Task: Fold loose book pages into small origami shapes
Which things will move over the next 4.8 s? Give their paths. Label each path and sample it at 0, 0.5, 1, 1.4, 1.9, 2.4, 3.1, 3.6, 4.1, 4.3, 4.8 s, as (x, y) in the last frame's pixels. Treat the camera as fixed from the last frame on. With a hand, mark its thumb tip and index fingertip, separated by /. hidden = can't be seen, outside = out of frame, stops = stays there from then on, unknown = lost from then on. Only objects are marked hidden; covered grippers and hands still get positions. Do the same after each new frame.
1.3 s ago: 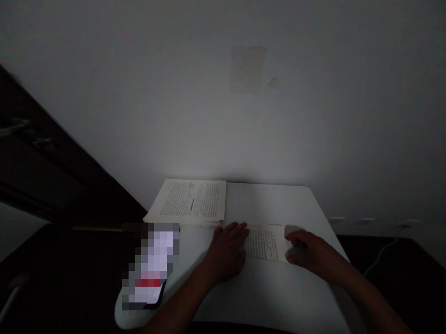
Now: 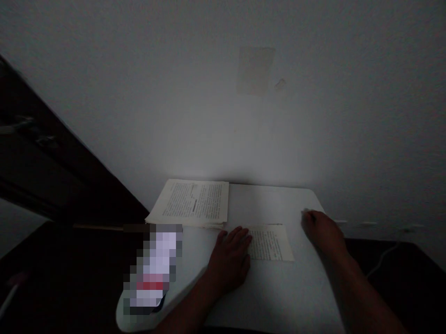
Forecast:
folded printed book page: (262, 243) (261, 238) (259, 239) (256, 234) (258, 240) (263, 239) (263, 235) (262, 233) stops
left hand: (248, 258)/(253, 239) (247, 251)/(249, 236) (242, 249)/(245, 238) (240, 250)/(242, 253) (243, 252)/(248, 251) (243, 254)/(250, 246) (243, 252)/(247, 248) (260, 269)/(266, 250) (258, 269)/(257, 246) (258, 269)/(256, 245) (258, 268)/(252, 245)
right hand: (306, 214)/(305, 218) (311, 221)/(313, 214) (277, 234)/(277, 222) (267, 241)/(265, 221) (280, 265)/(268, 262) (273, 274)/(269, 267) (274, 244)/(279, 258) (273, 239)/(278, 255) (275, 237)/(277, 247) stops

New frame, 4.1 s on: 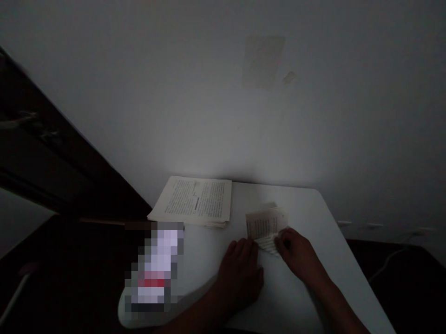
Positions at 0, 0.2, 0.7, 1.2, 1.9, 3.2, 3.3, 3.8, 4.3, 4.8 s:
left hand: (260, 271)/(259, 246) (261, 271)/(258, 246) (260, 269)/(255, 245) (260, 270)/(253, 243) (263, 278)/(264, 252) stops

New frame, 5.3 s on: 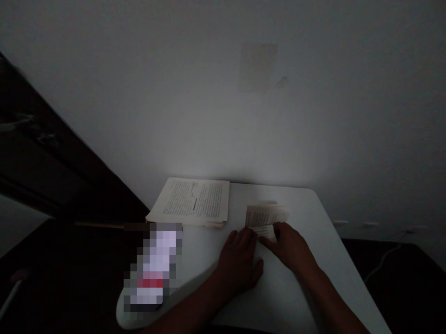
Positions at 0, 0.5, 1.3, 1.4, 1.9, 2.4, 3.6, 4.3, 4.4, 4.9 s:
folded printed book page: (264, 224) (255, 221) (256, 224) (256, 224) (257, 225) (257, 225) (274, 218) (267, 267) (268, 264) (265, 244)
left hand: (262, 263)/(259, 237) (253, 256)/(250, 234) (253, 256)/(249, 232) (253, 256)/(249, 233) (253, 256)/(248, 232) (253, 257)/(248, 232) (241, 223)/(232, 201) (246, 261)/(247, 260) (245, 259)/(246, 259) (245, 253)/(239, 253)
right hand: (263, 236)/(273, 238) (253, 232)/(262, 231) (264, 246)/(271, 239) (265, 247)/(272, 241) (268, 250)/(275, 245) (271, 253)/(280, 251) (294, 227)/(288, 220) (289, 274)/(274, 264) (291, 275)/(275, 263) (281, 260)/(278, 257)

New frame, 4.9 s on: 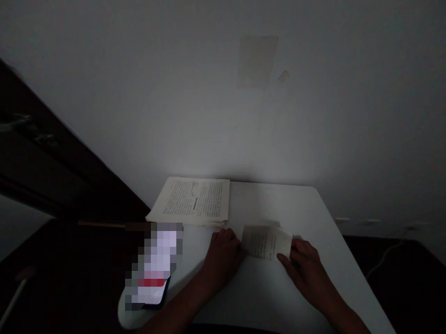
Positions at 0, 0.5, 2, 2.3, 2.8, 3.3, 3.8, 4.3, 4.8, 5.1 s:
folded printed book page: (266, 243) (267, 242) (267, 244) (261, 238) (257, 226) (258, 226) (256, 219) stops
left hand: (245, 252)/(240, 252) (247, 249)/(241, 250) (248, 250)/(240, 250) (247, 248)/(240, 249) (241, 236)/(235, 240) (241, 245)/(245, 242) (240, 244)/(244, 234) stops
right hand: (282, 258)/(280, 256) (283, 258)/(280, 256) (283, 258)/(286, 257) (267, 262)/(262, 247) (250, 256)/(246, 242) (250, 252)/(243, 244) (248, 246)/(240, 237) (253, 245)/(249, 234) (261, 246)/(255, 235) (266, 248)/(258, 235)

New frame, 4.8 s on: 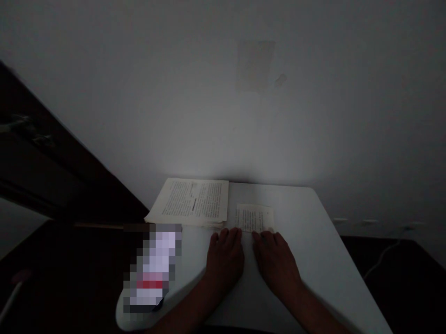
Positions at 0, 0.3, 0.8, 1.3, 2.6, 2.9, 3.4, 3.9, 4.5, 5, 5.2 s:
folded printed book page: (254, 221) (254, 220) (253, 219) (253, 220) (252, 226) (256, 226) (259, 245) (258, 238) (262, 236) stops
left hand: (237, 248)/(242, 233) (237, 247)/(241, 232) (240, 247)/(242, 234) (240, 247)/(244, 232) (237, 245)/(240, 230) (239, 247)/(245, 243) (239, 250)/(248, 242) (239, 243)/(242, 248) (242, 248)/(251, 245) (247, 262)/(255, 248) (247, 261)/(251, 247)
right hand: (259, 247)/(253, 235) (265, 249)/(256, 235) (261, 246)/(257, 234) (273, 228)/(272, 214) (261, 240)/(262, 223) (263, 239)/(270, 215) (274, 258)/(262, 253) (265, 258)/(260, 262) (266, 239)/(271, 252) (268, 236)/(271, 247) (269, 236)/(271, 247)

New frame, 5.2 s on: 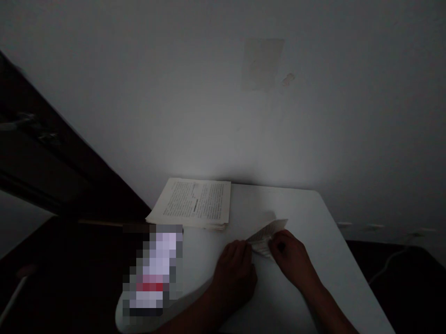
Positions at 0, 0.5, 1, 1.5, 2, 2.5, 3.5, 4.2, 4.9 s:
left hand: (249, 266)/(254, 251) (245, 260)/(246, 249) (245, 258)/(245, 245) (246, 259)/(251, 247) (245, 260)/(251, 245) (244, 263)/(252, 248) (249, 264)/(256, 256) stops
right hand: (272, 241)/(274, 252) (272, 239)/(274, 250) (272, 239)/(274, 249) (271, 239)/(273, 249) (272, 239)/(274, 249) (271, 239)/(274, 249) (272, 240)/(274, 250) (267, 244)/(274, 248) (265, 250)/(272, 246)

